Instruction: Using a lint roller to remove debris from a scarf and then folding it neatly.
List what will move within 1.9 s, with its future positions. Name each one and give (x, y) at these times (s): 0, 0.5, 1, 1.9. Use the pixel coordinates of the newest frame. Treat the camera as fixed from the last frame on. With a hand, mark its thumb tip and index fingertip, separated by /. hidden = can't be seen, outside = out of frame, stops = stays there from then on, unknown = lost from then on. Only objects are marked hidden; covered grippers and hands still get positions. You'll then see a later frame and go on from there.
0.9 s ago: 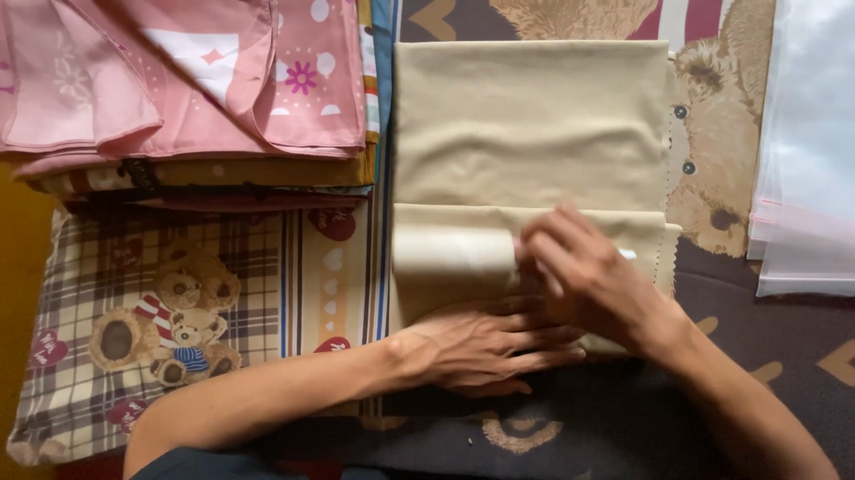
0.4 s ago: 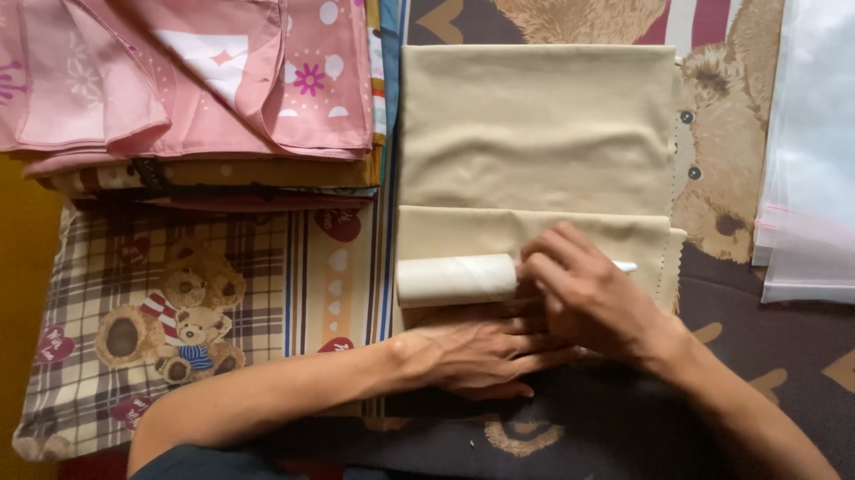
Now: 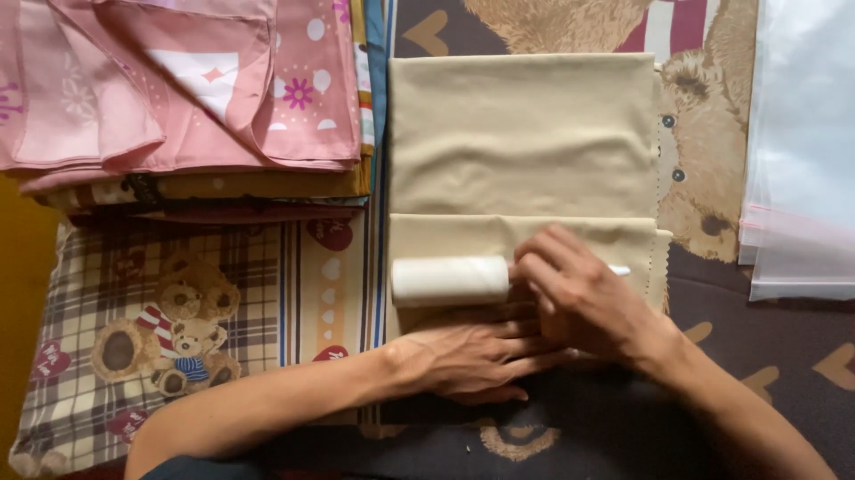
white lint roller: (489, 279) (512, 288) (567, 294) (583, 280)
left hand: (528, 398)/(573, 354) (533, 399)/(572, 358) (567, 406)/(618, 369) (569, 411)/(621, 370)
right hand: (539, 274)/(526, 274) (569, 284)/(547, 283) (609, 291)/(604, 291) (636, 293)/(617, 281)

